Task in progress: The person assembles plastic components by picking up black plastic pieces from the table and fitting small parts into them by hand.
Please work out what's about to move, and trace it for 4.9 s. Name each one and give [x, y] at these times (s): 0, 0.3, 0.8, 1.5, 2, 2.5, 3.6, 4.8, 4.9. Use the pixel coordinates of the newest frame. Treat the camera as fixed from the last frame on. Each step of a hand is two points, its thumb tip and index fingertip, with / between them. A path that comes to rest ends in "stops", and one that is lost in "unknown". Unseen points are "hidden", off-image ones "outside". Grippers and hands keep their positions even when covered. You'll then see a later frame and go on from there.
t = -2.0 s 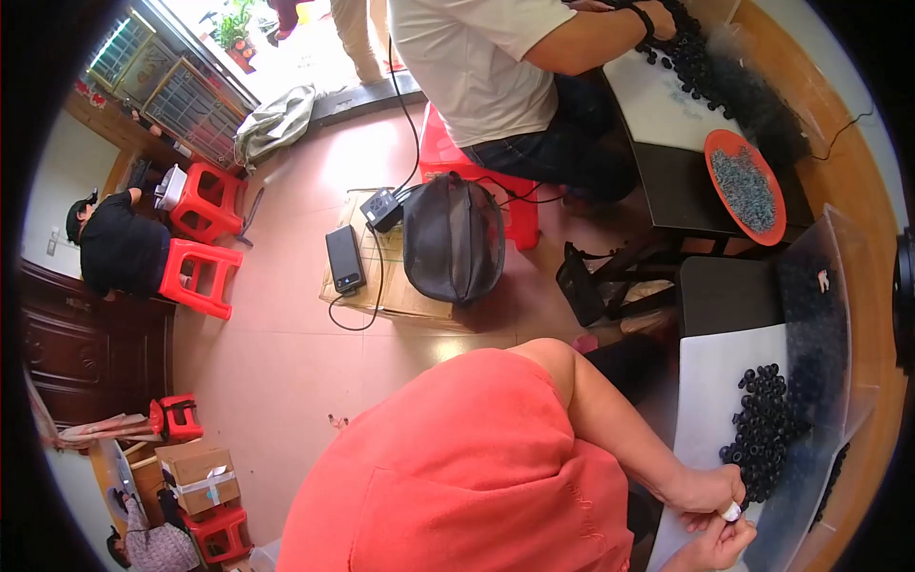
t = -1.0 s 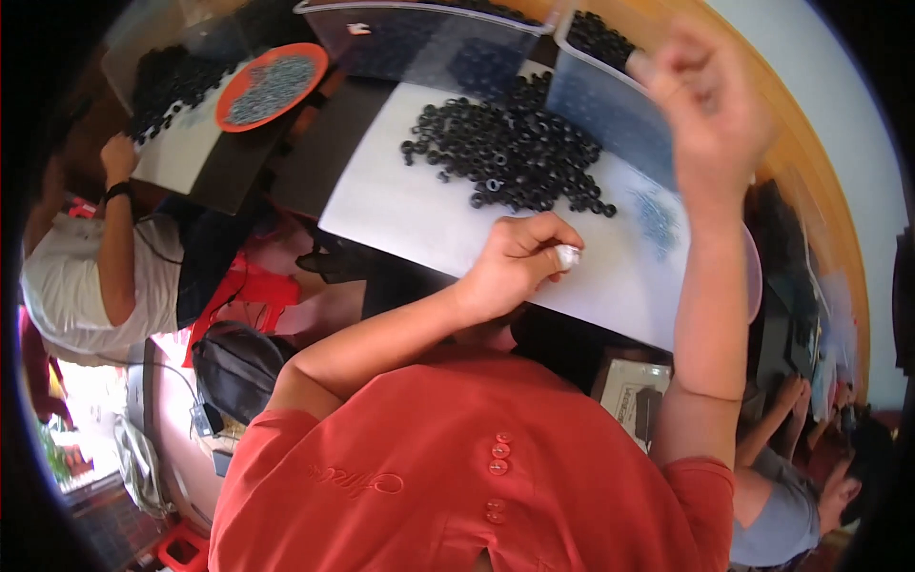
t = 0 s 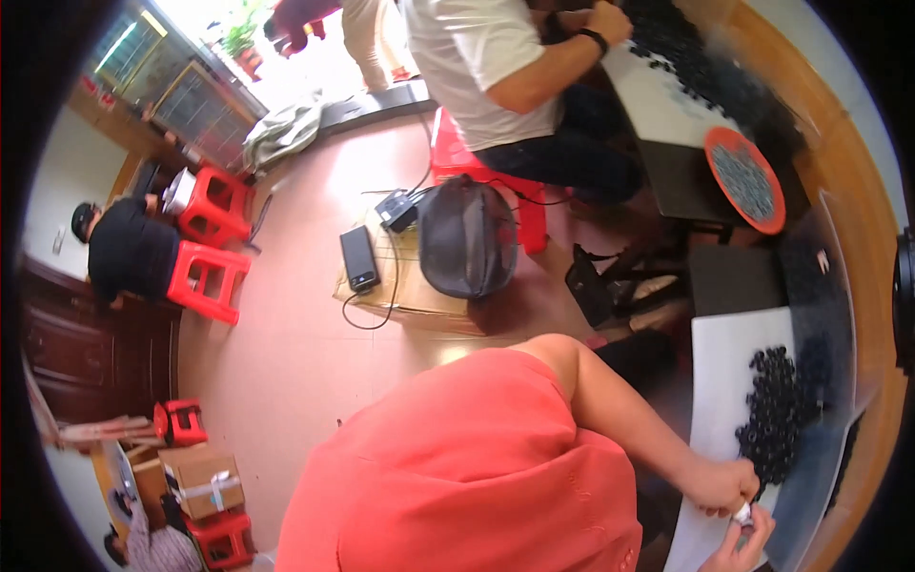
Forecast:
black round plastic piece: [748, 518] [751, 525] [745, 528] [743, 528] [740, 528] [741, 529] [734, 531] [728, 524] [725, 525]
left hand: [737, 516]/[730, 514] [739, 521]/[735, 519] [736, 526]/[735, 517] [735, 524]/[736, 517] [730, 524]/[733, 518] [734, 527]/[733, 519] [733, 527]/[732, 519] [721, 527]/[727, 528] [720, 523]/[727, 524]
right hand: [743, 511]/[755, 508] [746, 510]/[762, 503] [740, 519]/[754, 517] [738, 525]/[750, 519] [735, 527]/[749, 520] [737, 527]/[749, 524] [730, 524]/[742, 524] [716, 537]/[730, 532] [714, 533]/[728, 529]

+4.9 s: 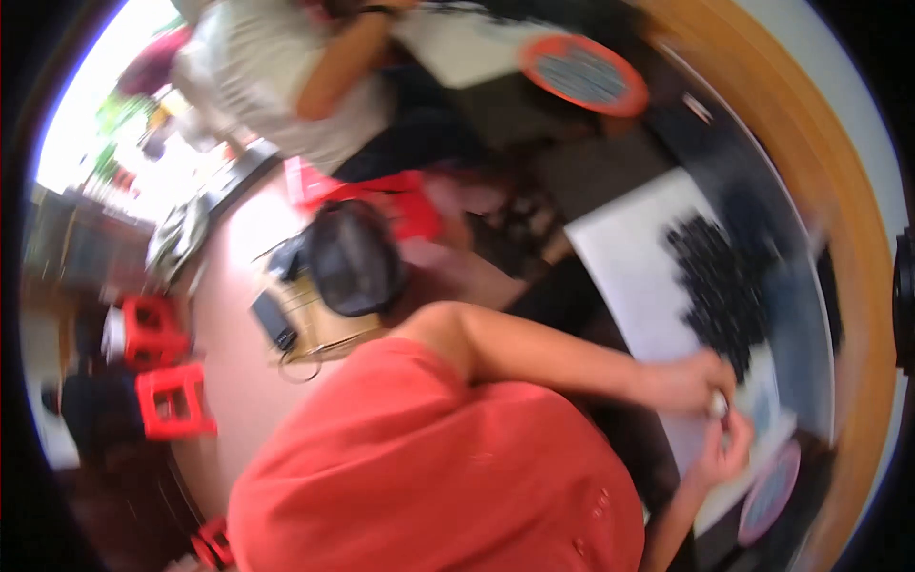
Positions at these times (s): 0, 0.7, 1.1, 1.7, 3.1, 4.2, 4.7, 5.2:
black round plastic piece: [723, 409] [719, 391] [715, 396] [712, 398] [715, 397] [723, 385] [727, 399] [719, 399]
left hand: [714, 413]/[723, 410] [713, 390]/[715, 391] [710, 397]/[710, 396] [706, 398]/[708, 398] [711, 398]/[710, 397] [720, 381]/[720, 384] [724, 396]/[720, 399] [714, 395]/[716, 394]
right hand: [717, 421]/[729, 411] [737, 438]/[744, 440] [746, 404]/[751, 398] [763, 393]/[767, 386] [762, 388]/[765, 382] [724, 406]/[738, 399] [721, 411]/[736, 412] [717, 411]/[734, 412]

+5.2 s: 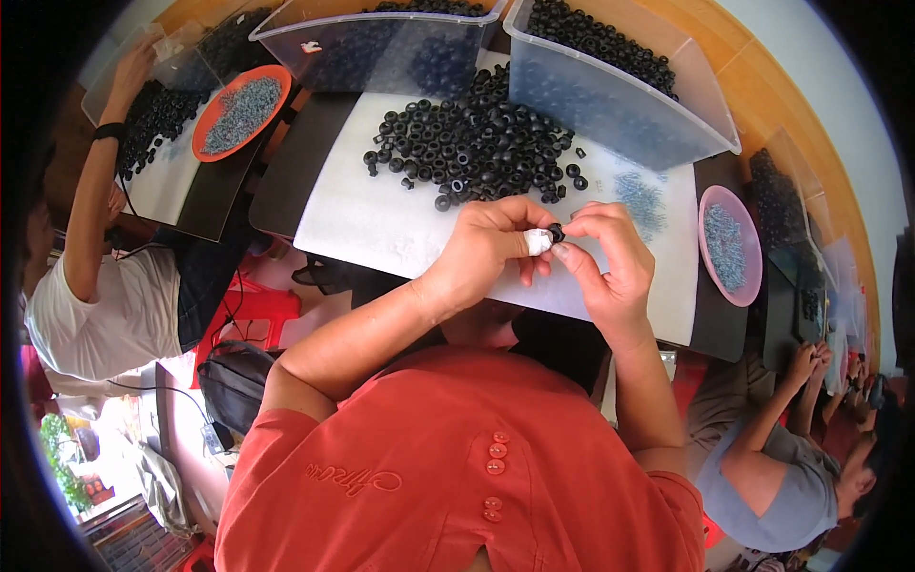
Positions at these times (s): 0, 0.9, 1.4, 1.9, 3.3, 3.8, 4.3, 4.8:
black round plastic piece: [555, 233] [573, 207] [576, 202] [578, 205] [560, 224] [553, 220] [555, 225] [559, 233]
left hand: [546, 234]/[552, 230] [573, 215]/[570, 215] [576, 212]/[575, 209] [580, 210]/[573, 212] [552, 227]/[560, 222] [540, 222]/[549, 217] [545, 222]/[551, 223] [548, 231]/[552, 230]
right hand: [564, 245]/[577, 231] [560, 219]/[572, 195] [564, 219]/[581, 195] [563, 219]/[584, 198] [565, 235]/[582, 216] [559, 233]/[577, 217] [562, 238]/[578, 220] [566, 243]/[581, 229]

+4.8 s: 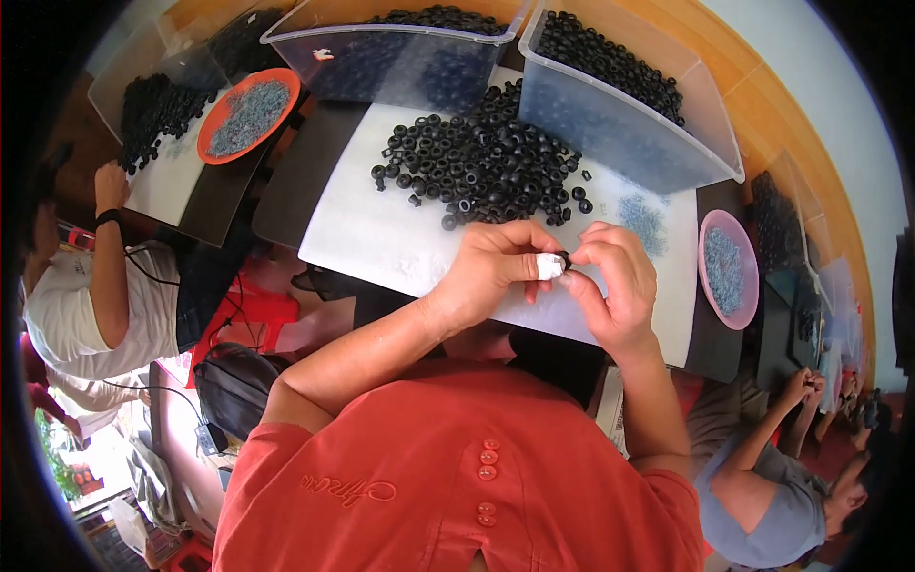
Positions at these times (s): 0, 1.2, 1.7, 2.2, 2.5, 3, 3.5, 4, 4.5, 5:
small metal spring: hidden hidden hidden hidden hidden hidden hidden [593, 202] [571, 242] [558, 258]
left hand: [553, 258]/[557, 257] [556, 255]/[562, 253] [547, 258]/[556, 254] [583, 265]/[584, 258] [582, 266]/[587, 253] [584, 262]/[594, 251] [583, 274]/[596, 266] [558, 255]/[563, 255] [560, 264]/[562, 259] [556, 268]/[557, 267]
right hand: [570, 270]/[585, 258] [568, 268]/[574, 251] [591, 161]/[586, 156] [616, 171]/[609, 159] [620, 173]/[614, 161] [633, 180]/[621, 167] [630, 185]/[623, 179] [604, 204]/[593, 194] [584, 242]/[574, 235] [576, 257]/[568, 250]

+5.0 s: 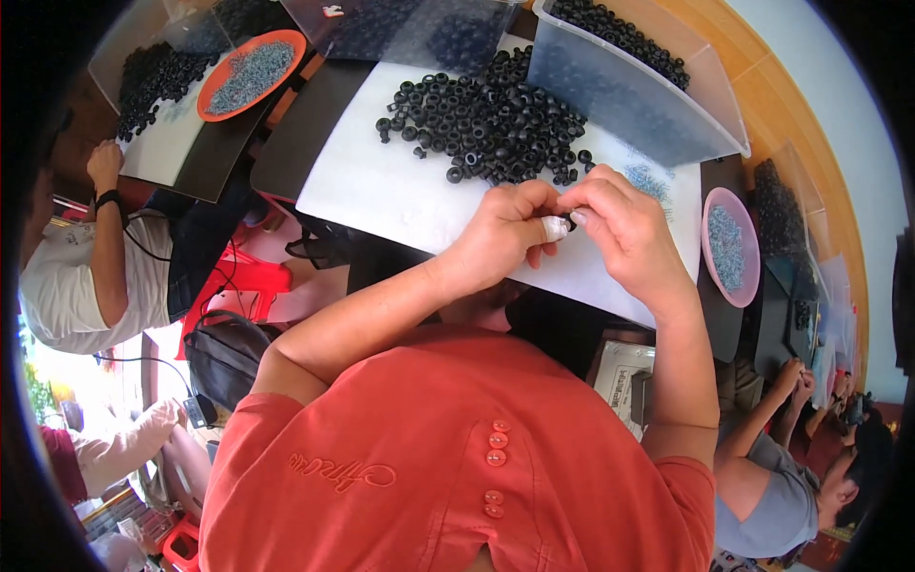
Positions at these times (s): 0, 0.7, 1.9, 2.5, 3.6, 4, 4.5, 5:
black round plastic piece: [568, 222] [566, 214] [563, 211] [559, 206] [559, 199] stops
small metal spring: [566, 213] [570, 203] [567, 203] [562, 200] [565, 188] [559, 191] stops
left hand: [563, 225]/[563, 225] [560, 214]/[563, 213] [556, 210]/[559, 209] [552, 204]/[554, 202] [551, 197]/[552, 196] [550, 197]/[551, 194] stops
right hand: [584, 213]/[577, 205] [583, 207]/[585, 200] [580, 211]/[588, 204] [572, 201]/[579, 199] [580, 192]/[577, 185] [573, 194]/[575, 188] [571, 194]/[576, 191] [578, 201]/[570, 186]

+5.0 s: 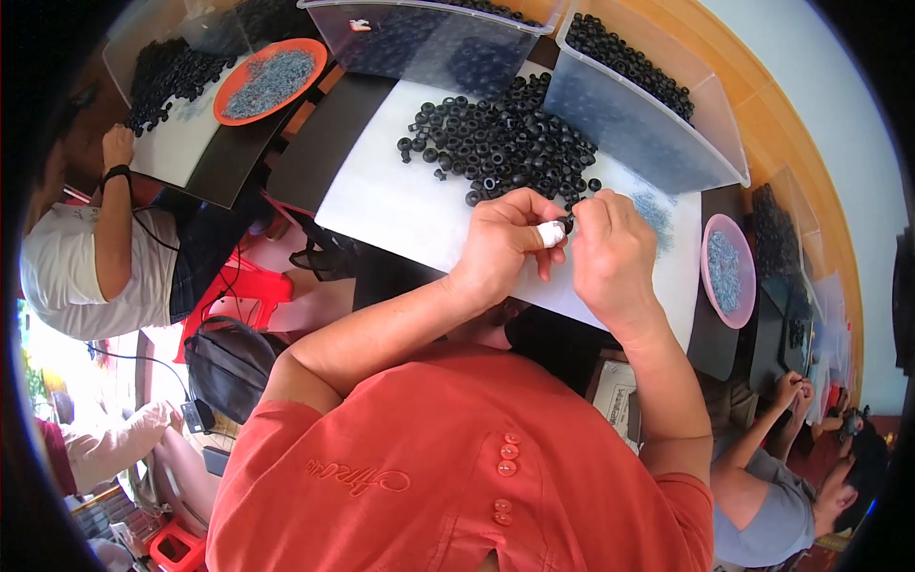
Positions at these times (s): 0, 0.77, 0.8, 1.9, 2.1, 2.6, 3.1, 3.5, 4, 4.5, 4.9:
right hand: [589, 229]/[583, 215] [572, 228]/[579, 218] [574, 227]/[581, 219] [582, 237]/[591, 230] [584, 241]/[595, 237] [586, 224]/[584, 214] [586, 224]/[588, 222] stops

